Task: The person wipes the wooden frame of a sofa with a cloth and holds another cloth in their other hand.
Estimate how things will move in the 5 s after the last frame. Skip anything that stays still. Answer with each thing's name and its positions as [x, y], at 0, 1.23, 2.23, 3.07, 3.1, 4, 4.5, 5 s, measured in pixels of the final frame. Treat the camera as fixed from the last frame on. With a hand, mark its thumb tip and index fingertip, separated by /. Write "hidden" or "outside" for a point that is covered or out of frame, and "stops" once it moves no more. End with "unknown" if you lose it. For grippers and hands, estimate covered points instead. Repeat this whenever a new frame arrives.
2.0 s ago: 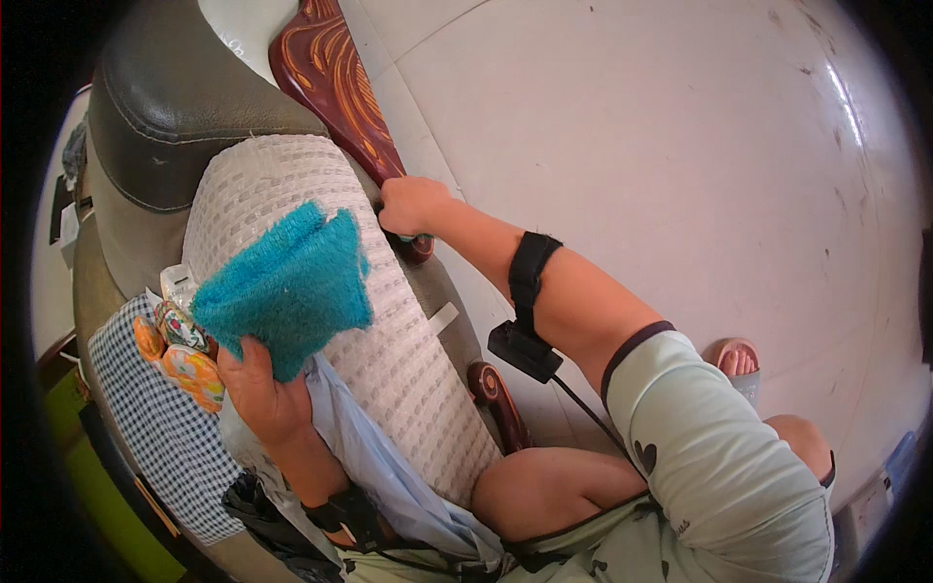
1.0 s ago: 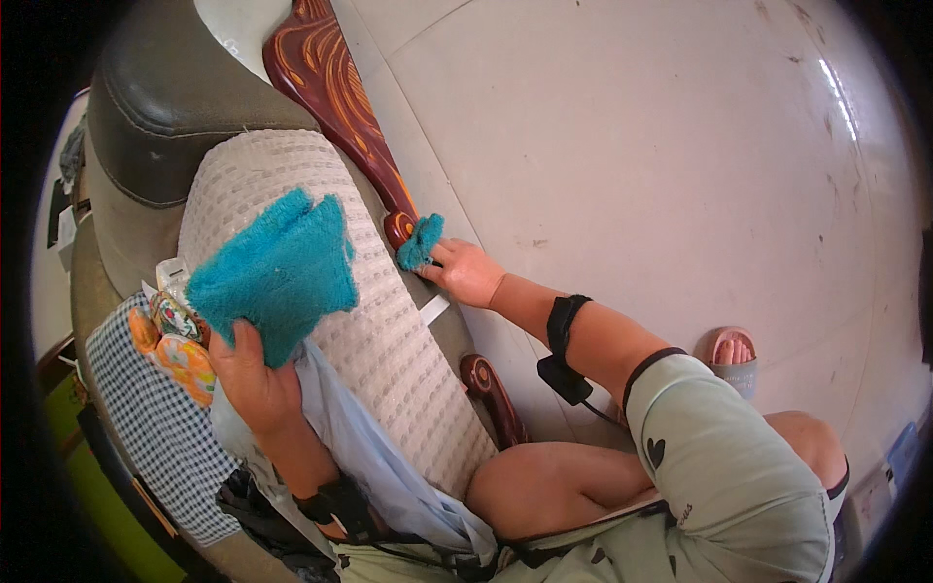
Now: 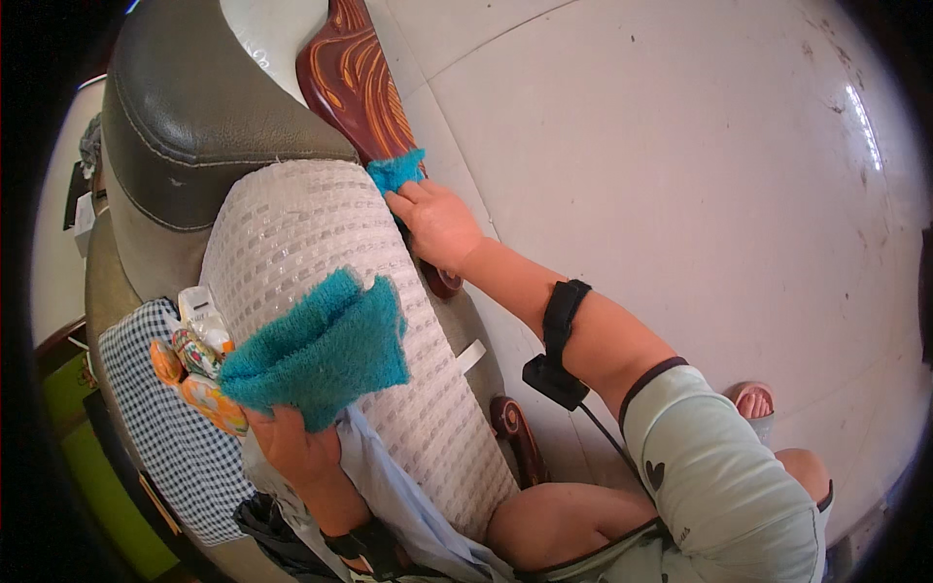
folded teal cloth: [321, 351] [303, 345] [278, 335] [333, 340] [332, 346] [355, 377] [252, 303] [222, 158]
bunched teal cloth: [395, 173] [414, 200] [467, 263] [428, 196] [426, 196] [362, 93] [392, 180] [369, 96]
left hand: [275, 394]/[252, 351] [252, 386]/[246, 344] [244, 342]/[257, 302] [295, 353]/[312, 326] [300, 364]/[309, 339] [315, 394]/[304, 373] [190, 309]/[219, 271] [177, 178]/[197, 140]
right hand: [416, 223]/[394, 198] [421, 238]/[415, 221] [481, 236]/[439, 222] [406, 167]/[401, 176] [402, 159]/[396, 167] [360, 106]/[358, 76] [409, 188]/[394, 150] [378, 110]/[372, 80]

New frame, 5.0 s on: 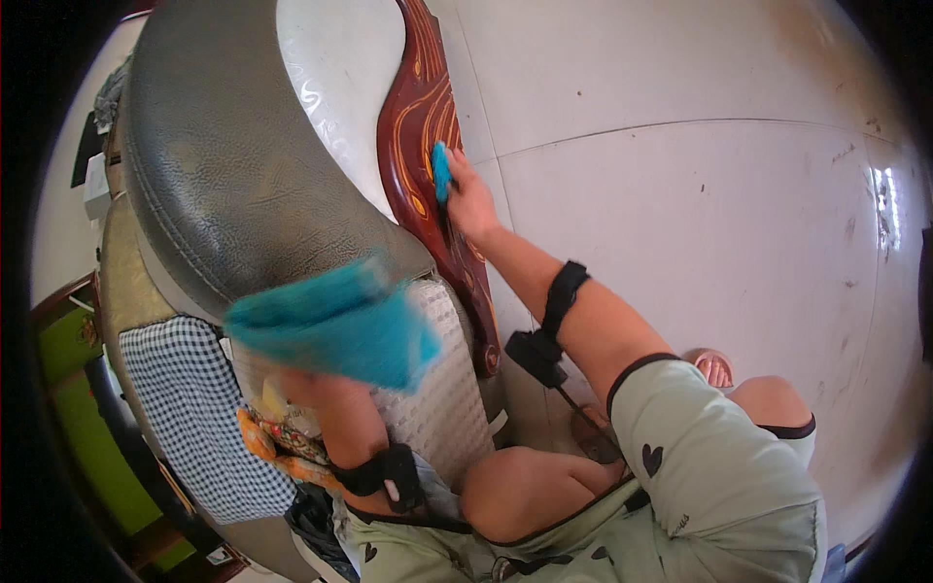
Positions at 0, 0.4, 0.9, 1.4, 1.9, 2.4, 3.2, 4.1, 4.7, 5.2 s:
folded teal cloth: [338, 326] [298, 403] [307, 408] [315, 416] [309, 403] [320, 370] [322, 405] [352, 367] [381, 320] [361, 345]
bunched teal cloth: [440, 171] [489, 278] [458, 156] [430, 245] [380, 163] [410, 228] [404, 184] [419, 206] [456, 104] [441, 225]
left hand: [289, 339]/[301, 297] [277, 417]/[269, 394] [292, 410]/[275, 398] [285, 408]/[279, 403] [283, 402]/[278, 385] [292, 393]/[290, 356] [264, 395]/[299, 387] [280, 340]/[327, 352] [401, 295]/[390, 300] [298, 328]/[331, 330]
right hand: [448, 188]/[445, 152] [493, 284]/[487, 250] [463, 165]/[463, 143] [443, 260]/[424, 224] [398, 179]/[391, 145] [442, 245]/[415, 231] [412, 195]/[416, 158] [422, 227]/[425, 179] [456, 105]/[466, 97] [444, 239]/[451, 198]

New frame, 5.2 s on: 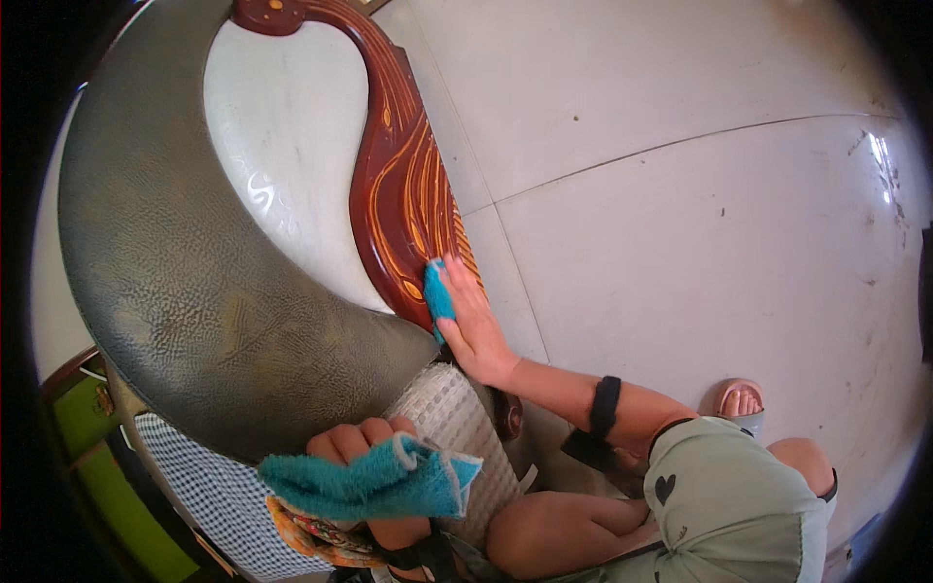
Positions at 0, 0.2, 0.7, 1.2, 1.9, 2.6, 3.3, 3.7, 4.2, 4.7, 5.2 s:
folded teal cloth: [373, 481] [375, 486] [380, 452] [361, 513] [370, 480] [372, 475] [379, 465] [366, 471] [388, 452] [385, 489] [433, 422]
bunched teal cloth: [437, 296] [415, 211] [437, 197] [464, 284] [455, 272] [443, 248] [436, 186] [453, 308] [446, 182] [403, 227] [397, 143]
left hand: [303, 474]/[338, 469] [314, 504]/[341, 484] [309, 439]/[350, 448] [306, 508]/[328, 505] [317, 480]/[347, 472] [311, 468]/[352, 472] [307, 466]/[350, 465] [327, 486]/[344, 470] [354, 464]/[362, 451] [372, 458]/[384, 462] [385, 426]/[415, 429]
right hand: [442, 311]/[444, 263] [408, 229]/[418, 190] [439, 203]/[447, 178] [466, 300]/[472, 265] [458, 290]/[456, 251] [447, 262]/[449, 227] [437, 200]/[441, 172] [461, 317]/[452, 276] [444, 189]/[450, 176] [412, 245]/[411, 202] [397, 159]/[405, 133]

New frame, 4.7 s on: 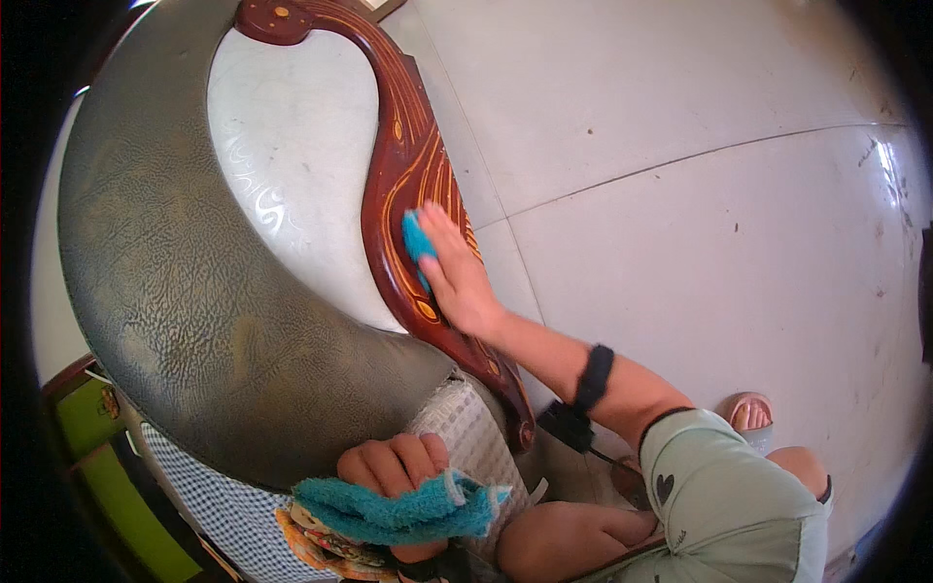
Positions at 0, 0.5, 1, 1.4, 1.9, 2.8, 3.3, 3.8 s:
folded teal cloth: [401, 509] [451, 446] [479, 477] [467, 467] [486, 449] [492, 463] [509, 410] [503, 373]
bunched teal cloth: [417, 242] [410, 155] [410, 135] [385, 217] [408, 120] [380, 110] [391, 223] hidden
left hand: [389, 479]/[400, 482] [403, 451]/[432, 452] [441, 475]/[456, 461] [416, 458]/[439, 455] [429, 452]/[462, 455] [449, 454]/[475, 468] [425, 430]/[449, 380] [439, 392]/[459, 333]
right hand: [426, 260]/[425, 215] [410, 171]/[418, 144] [413, 142]/[420, 121] [396, 244]/[392, 192] [401, 133]/[408, 111] [383, 117]/[384, 104] [393, 259]/[371, 221] [452, 357]/[424, 320]

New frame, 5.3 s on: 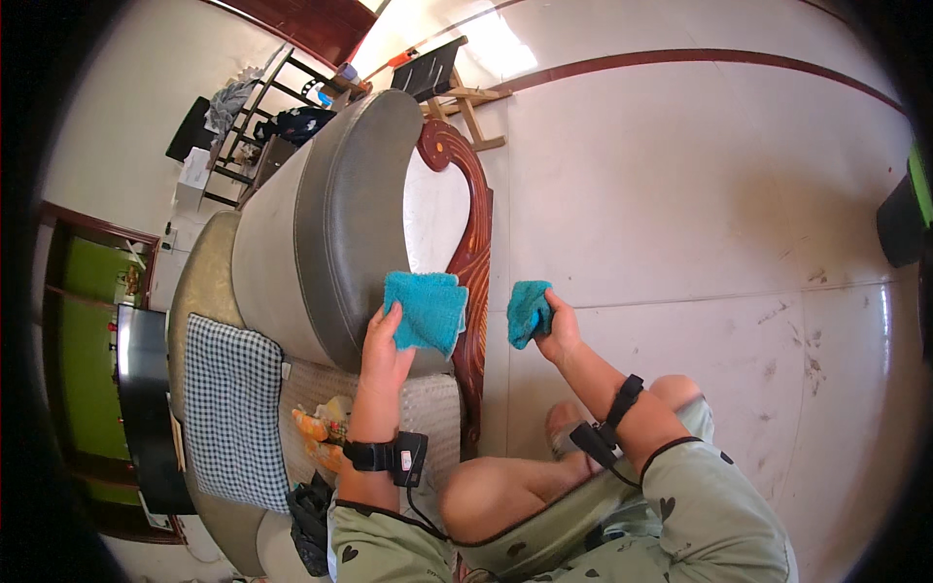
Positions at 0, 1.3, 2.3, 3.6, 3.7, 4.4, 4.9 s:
folded teal cloth: [426, 310] [333, 167] [265, 212] [347, 145] [345, 148] [312, 165] [331, 158]
bunched teal cloth: [528, 312] [515, 229] [468, 235] [467, 213] [465, 225] [470, 156] [483, 259]
left hand: [392, 300]/[409, 287] [293, 163]/[309, 155] [248, 202]/[241, 193] [326, 124]/[325, 124] [322, 127]/[323, 126] [297, 129]/[279, 129] [311, 138]/[309, 136]
right hand: [548, 286]/[529, 289] [507, 212]/[511, 219] [465, 232]/[471, 238] [466, 213]/[473, 218] [467, 222]/[473, 228] [463, 168]/[468, 157] [480, 265]/[486, 255]

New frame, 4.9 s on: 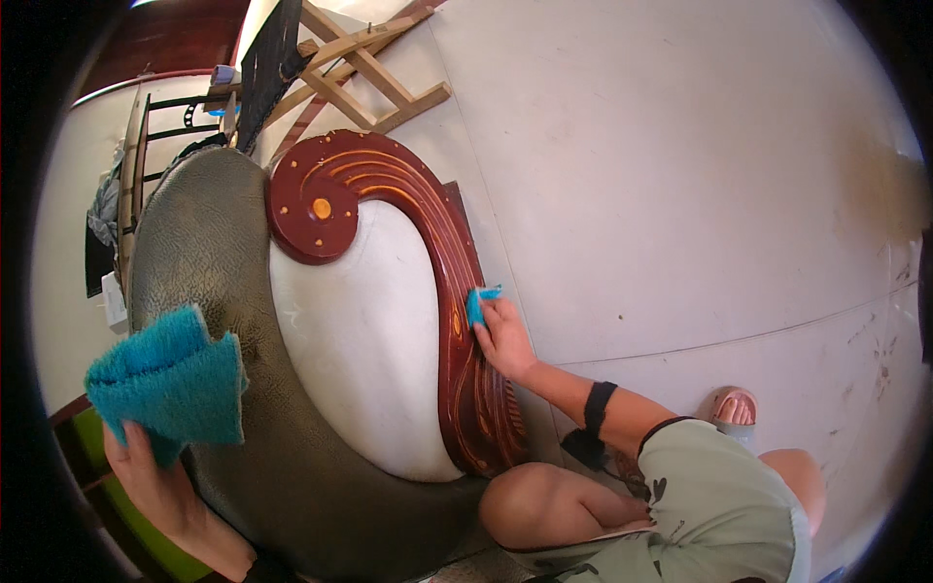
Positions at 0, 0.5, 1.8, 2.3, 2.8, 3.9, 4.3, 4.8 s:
folded teal cloth: [169, 383] [181, 438] hidden [191, 417] [182, 442] [203, 445] [197, 451] [232, 433]
bunched teal cloth: [480, 305] [466, 227] [452, 199] [490, 324] [487, 306] [493, 315] [443, 186] [489, 321]
left hand: [122, 417]/[121, 378] [124, 459]/[115, 432] unknown
right hand: [480, 319]/[483, 296] [466, 227]/[468, 207] [449, 195]/[450, 182] [485, 326]/[490, 301] [484, 311]/[489, 284] [480, 334]/[487, 298] [419, 201]/[430, 173] [475, 347]/[470, 311]

